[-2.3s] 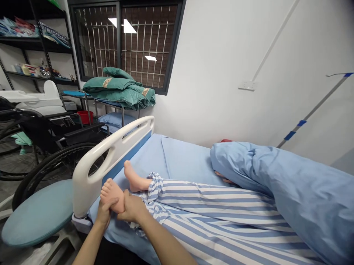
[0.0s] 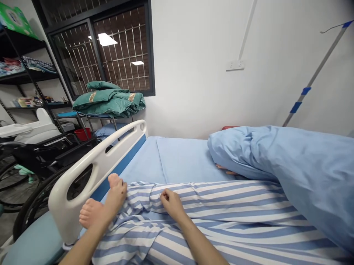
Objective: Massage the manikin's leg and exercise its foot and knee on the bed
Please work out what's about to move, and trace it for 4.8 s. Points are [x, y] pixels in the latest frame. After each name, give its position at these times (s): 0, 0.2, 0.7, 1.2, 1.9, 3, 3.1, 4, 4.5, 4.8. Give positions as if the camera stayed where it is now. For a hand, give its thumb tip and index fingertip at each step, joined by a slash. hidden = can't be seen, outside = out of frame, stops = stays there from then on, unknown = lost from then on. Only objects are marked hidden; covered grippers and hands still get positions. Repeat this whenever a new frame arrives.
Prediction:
left hand: [122, 188]/[126, 187] [117, 183]/[120, 183] [148, 178]/[147, 187] [146, 180]/[147, 186] [146, 183]/[147, 186] [154, 177]/[155, 185] [154, 178]/[154, 186] [167, 171]/[167, 177] [167, 174]/[169, 181] [169, 175]/[168, 182]
right hand: [164, 196]/[162, 200] [163, 196]/[162, 200] [162, 196]/[161, 200] [154, 194]/[158, 201] [146, 179]/[150, 186] [155, 172]/[159, 179] [160, 171]/[165, 178] [169, 172]/[173, 177] [169, 171]/[173, 176] [180, 171]/[185, 177]

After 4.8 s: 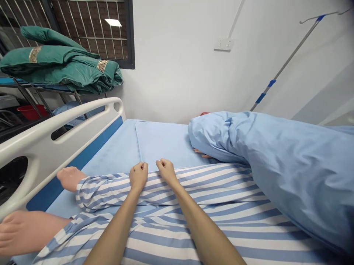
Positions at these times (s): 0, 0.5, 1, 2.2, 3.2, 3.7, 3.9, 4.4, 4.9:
left hand: [145, 164]/[144, 172] [149, 165]/[147, 173] [164, 160]/[165, 168] [167, 165]/[166, 174] [175, 177]/[177, 175] [175, 177]/[176, 174] [175, 176]/[176, 173] [187, 152]/[185, 161] [189, 160]/[191, 169]
right hand: [158, 159]/[163, 166] [163, 157]/[167, 164] [166, 156]/[170, 162] [181, 158]/[186, 166] [181, 156]/[186, 165] [180, 156]/[185, 164] [185, 155]/[192, 163] [192, 154]/[196, 163] [192, 155]/[196, 162]

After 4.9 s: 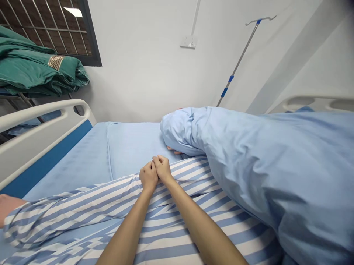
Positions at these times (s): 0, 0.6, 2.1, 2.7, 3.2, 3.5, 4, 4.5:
left hand: [153, 162]/[155, 170] [156, 163]/[156, 172] [167, 157]/[168, 166] [74, 184]/[69, 196] [73, 188]/[76, 195] [74, 188]/[79, 192] [70, 186]/[71, 194] [76, 178]/[80, 188]
right hand: [155, 156]/[158, 163] [166, 153]/[171, 162] [177, 151]/[182, 160] [174, 154]/[180, 162] [139, 162]/[144, 169] [60, 184]/[70, 192] [65, 184]/[73, 192] [75, 175]/[78, 184]

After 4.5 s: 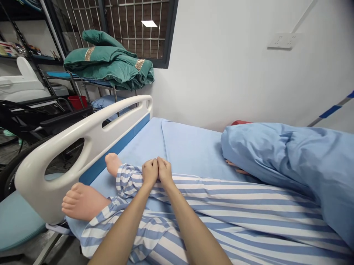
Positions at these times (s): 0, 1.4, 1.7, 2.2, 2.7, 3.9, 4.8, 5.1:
left hand: [156, 160]/[157, 169] [166, 155]/[165, 163] [166, 160]/[168, 169] [163, 161]/[162, 170] [158, 160]/[155, 170] [164, 159]/[166, 167] [169, 162]/[169, 170] [178, 155]/[178, 163]
right hand: [158, 157]/[157, 165] [169, 157]/[168, 166] [169, 157]/[170, 166] [164, 159]/[165, 169] [163, 159]/[165, 169] [168, 158]/[167, 166] [177, 161]/[178, 172] [183, 158]/[181, 168]

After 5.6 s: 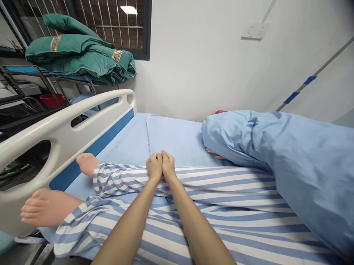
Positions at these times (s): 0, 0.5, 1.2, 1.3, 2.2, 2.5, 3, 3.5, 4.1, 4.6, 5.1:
left hand: [159, 154]/[161, 161] [161, 155]/[163, 163] [172, 146]/[173, 154] [175, 152]/[175, 160] [177, 156]/[178, 162] [183, 157]/[182, 165] [188, 156]/[190, 164] [189, 157]/[190, 164] [195, 159]/[194, 168] [209, 158]/[208, 167] [208, 160]/[207, 168]
right hand: [162, 151]/[162, 159] [170, 153]/[172, 163] [179, 150]/[177, 159] [179, 150]/[178, 158] [184, 156]/[186, 166] [190, 151]/[190, 162] [196, 150]/[196, 159] [207, 149]/[208, 160] [213, 153]/[213, 164] [215, 152]/[214, 162] [231, 150]/[223, 158]

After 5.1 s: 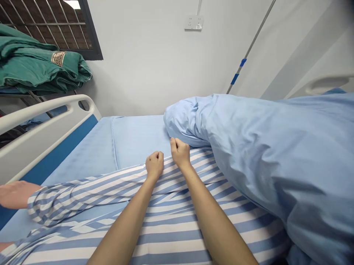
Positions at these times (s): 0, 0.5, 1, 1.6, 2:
left hand: [159, 153]/[158, 161] [143, 152]/[142, 161] [86, 172]/[81, 183] [87, 175]/[85, 184] [86, 174]/[87, 183]
right hand: [172, 139]/[170, 148] [172, 144]/[172, 150] [170, 147]/[172, 153] [125, 155]/[131, 164] [83, 170]/[89, 179]

